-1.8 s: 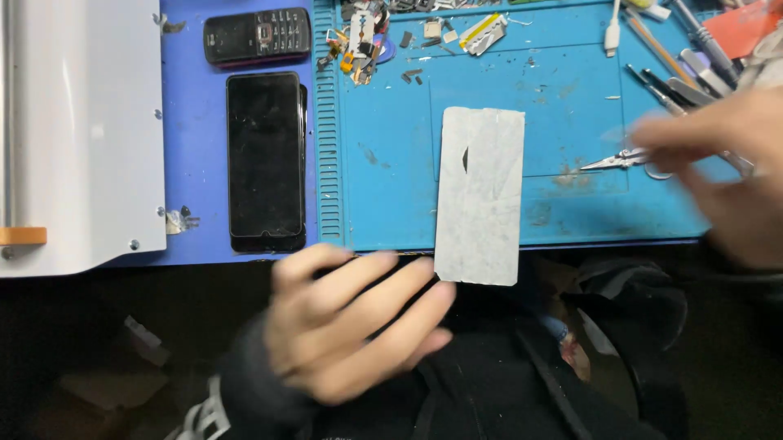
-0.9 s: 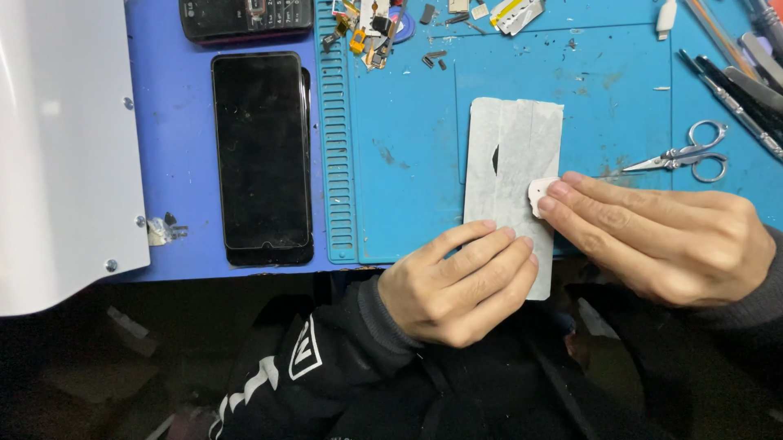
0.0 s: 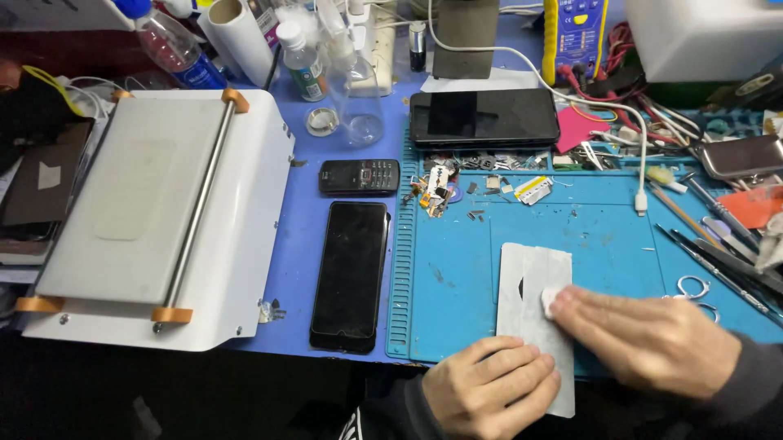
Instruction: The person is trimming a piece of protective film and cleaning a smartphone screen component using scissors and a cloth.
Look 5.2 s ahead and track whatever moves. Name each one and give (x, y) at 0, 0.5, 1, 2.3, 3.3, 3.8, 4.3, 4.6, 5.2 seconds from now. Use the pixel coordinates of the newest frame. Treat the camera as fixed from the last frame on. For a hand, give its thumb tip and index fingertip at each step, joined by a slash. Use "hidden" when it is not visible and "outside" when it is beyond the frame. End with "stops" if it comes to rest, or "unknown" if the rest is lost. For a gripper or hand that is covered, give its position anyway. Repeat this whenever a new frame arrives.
phone screen covered in white tape: (536, 328) (528, 315) (526, 305) (520, 308) (518, 307) (521, 309) (529, 306) (534, 314) (527, 304)
small white plastic scraper with holes: (553, 301) (570, 287) (562, 285) (528, 278) (514, 251) (505, 249) (500, 287) (505, 250) (498, 242)
left hand: (537, 389)/(550, 372) (527, 376)/(544, 358) (530, 369)/(544, 351) (526, 371)/(539, 355) (528, 375)/(540, 355) (532, 378)/(543, 356) (535, 380)/(545, 361) (536, 381)/(552, 359) (531, 370)/(546, 347)
right hand: (614, 298)/(571, 269) (627, 312)/(578, 287) (613, 316)/(568, 291) (565, 293)/(529, 275) (555, 280)/(517, 256) (543, 289)/(509, 263) (546, 296)/(501, 264) (550, 281)/(507, 246) (539, 284)/(503, 254)

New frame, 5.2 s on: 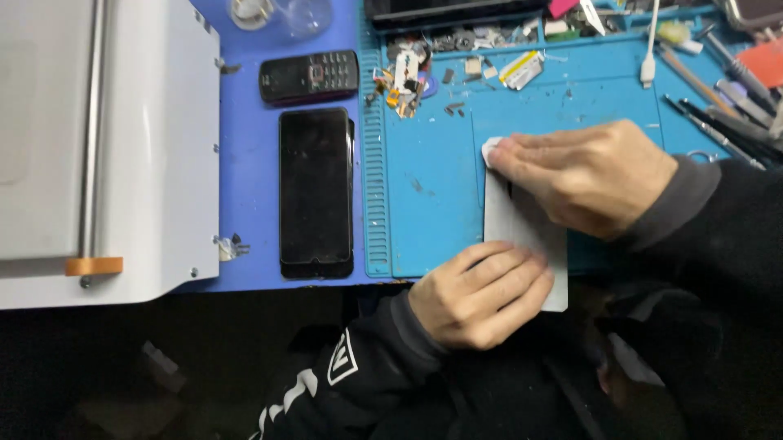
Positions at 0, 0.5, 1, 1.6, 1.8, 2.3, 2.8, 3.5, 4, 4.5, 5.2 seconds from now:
small white plastic scraper with holes: (492, 152) (488, 207) (492, 148) (511, 181) (506, 206) (494, 237) (493, 258) (514, 250) (531, 256) (544, 224) (526, 255)
left hand: (526, 295)/(545, 270) (527, 298)/(545, 275) (524, 294)/(543, 273) (520, 320)/(532, 311) (514, 322)/(528, 313) (514, 323)/(528, 317) (514, 324)/(520, 323) (512, 311)/(529, 311) (517, 304)/(525, 313) (516, 305)/(529, 311) (514, 310)/(527, 313)
right hand: (538, 199)/(497, 166) (534, 216)/(492, 188) (538, 190)/(496, 163) (553, 216)/(519, 193) (553, 239)/(508, 211) (545, 251)/(511, 230) (551, 266)/(511, 244) (574, 251)/(537, 223) (577, 262)/(551, 230) (581, 240)/(555, 215) (583, 263)/(544, 231)

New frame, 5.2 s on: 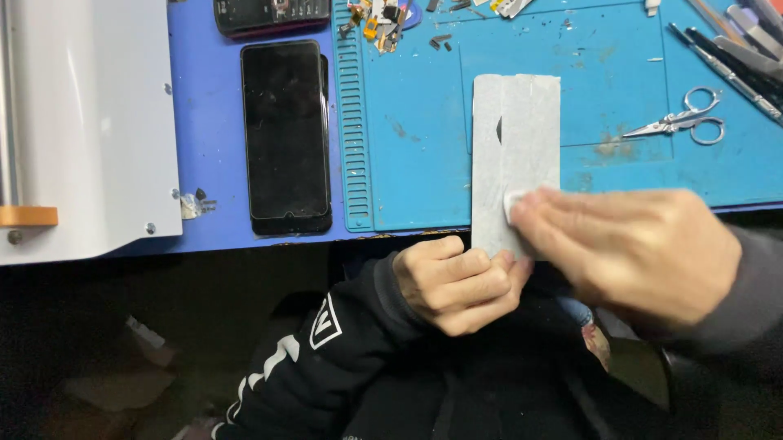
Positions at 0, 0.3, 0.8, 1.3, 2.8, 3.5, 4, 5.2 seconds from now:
phone screen covered in white tape: (516, 166) (516, 162) (517, 163) (519, 158) (519, 162) (514, 158) (520, 159) (453, 109)
small white plastic scraper with holes: (514, 205) (526, 195) (538, 211) (532, 236) (530, 232) (552, 198) (518, 216) (618, 131)
left hand: (502, 263)/(516, 265) (502, 255)/(515, 262) (503, 253)/(521, 259) (497, 257)/(520, 256) (496, 261)/(511, 266) (498, 255)/(516, 258) (496, 263)/(518, 261) (369, 174)/(398, 94)
right hand: (575, 210)/(532, 177) (578, 202)/(545, 176) (586, 216)/(560, 187) (584, 240)/(548, 212) (581, 259)/(543, 226) (598, 239)/(557, 215) (571, 228)/(539, 203) (645, 151)/(644, 119)

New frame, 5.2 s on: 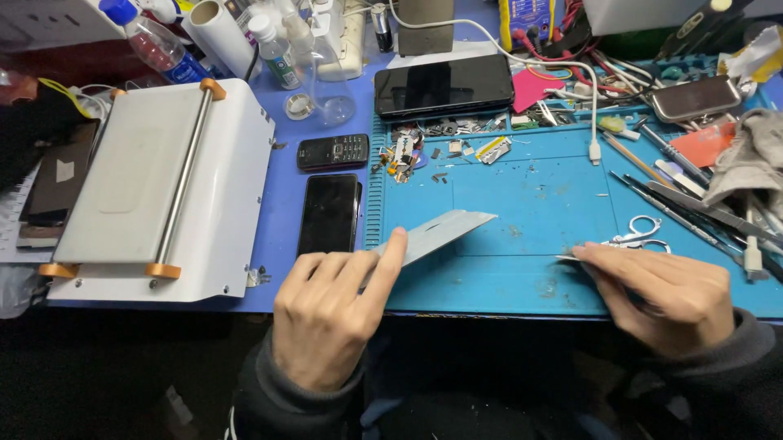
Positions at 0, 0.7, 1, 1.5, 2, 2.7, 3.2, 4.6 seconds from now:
phone screen covered in white tape: (431, 237) (584, 285) (578, 299) (504, 315) stops
small white plastic scraper with holes: (569, 257) (550, 292) (540, 304) (560, 309) (509, 303) (504, 306) (503, 306) (505, 257)
left hand: (381, 271)/(398, 228) (492, 288)/(488, 267) (502, 287)/(495, 265) (486, 332)/(503, 314) (477, 331)/(497, 311) (480, 335)/(496, 319) (479, 337)/(492, 323) (484, 334)/(489, 331)
right hand: (594, 272)/(582, 249) (594, 298)/(572, 265) (586, 322)/(585, 293) (611, 336)/(582, 294) (554, 330)/(517, 302) (550, 312)/(519, 289) (554, 312)/(517, 289) (539, 300)/(508, 280)

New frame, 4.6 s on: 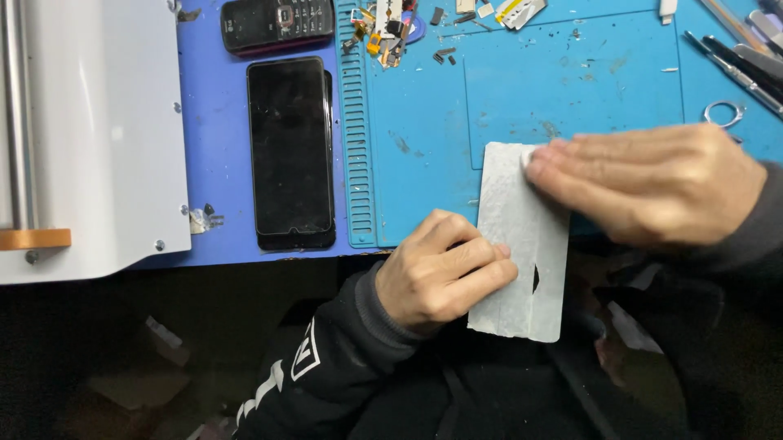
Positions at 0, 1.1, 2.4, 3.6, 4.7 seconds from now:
phone screen covered in white tape: (521, 241) (525, 243) (530, 255) (538, 247) (537, 252)
small white plastic scraper with holes: (530, 160) (488, 214) (480, 221) (506, 152) (516, 152)
left hand: (498, 265)/(507, 263) (493, 288)/(503, 278) (491, 304)/(502, 297) (496, 298)/(514, 289) (492, 301)/(511, 291)
right hand: (571, 217)/(531, 192) (546, 225)/(500, 198) (543, 232)/(493, 197) (552, 221)/(503, 181) (555, 225)/(509, 186)

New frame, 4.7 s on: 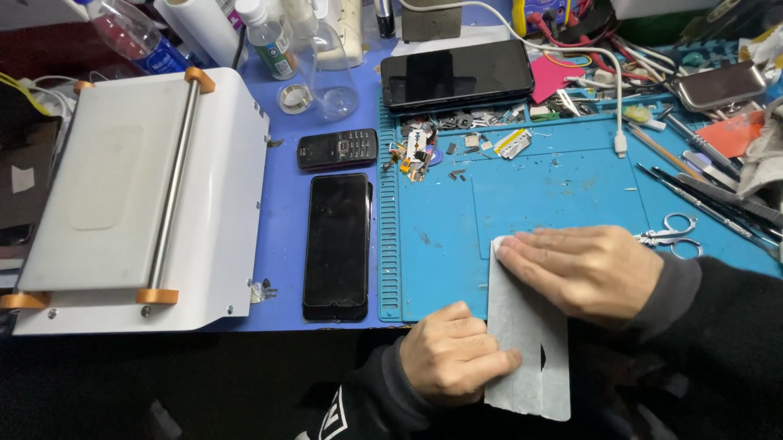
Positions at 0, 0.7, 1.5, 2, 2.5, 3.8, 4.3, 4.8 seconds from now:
phone screen covered in white tape: (527, 324) (524, 321) (515, 313) (512, 309) (513, 310) (527, 342) (519, 328) (492, 286)
small white plastic scraper with holes: (500, 246) (519, 245) (540, 245) (529, 277) (529, 306) (660, 235) (658, 236) (664, 233)
left hand: (495, 368)/(509, 357) (491, 362)/(501, 355) (492, 351)/(500, 345) (491, 347)/(500, 338) (492, 348)/(498, 340) (518, 405)/(503, 373) (513, 372)/(490, 345) (496, 295)/(476, 296)
right hand: (537, 301)/(497, 270) (551, 308)/(514, 281) (565, 300)/(536, 273) (567, 323)/(532, 299) (570, 326)/(538, 306) (670, 255)/(667, 230) (681, 258)/(678, 229) (687, 248)/(689, 227)

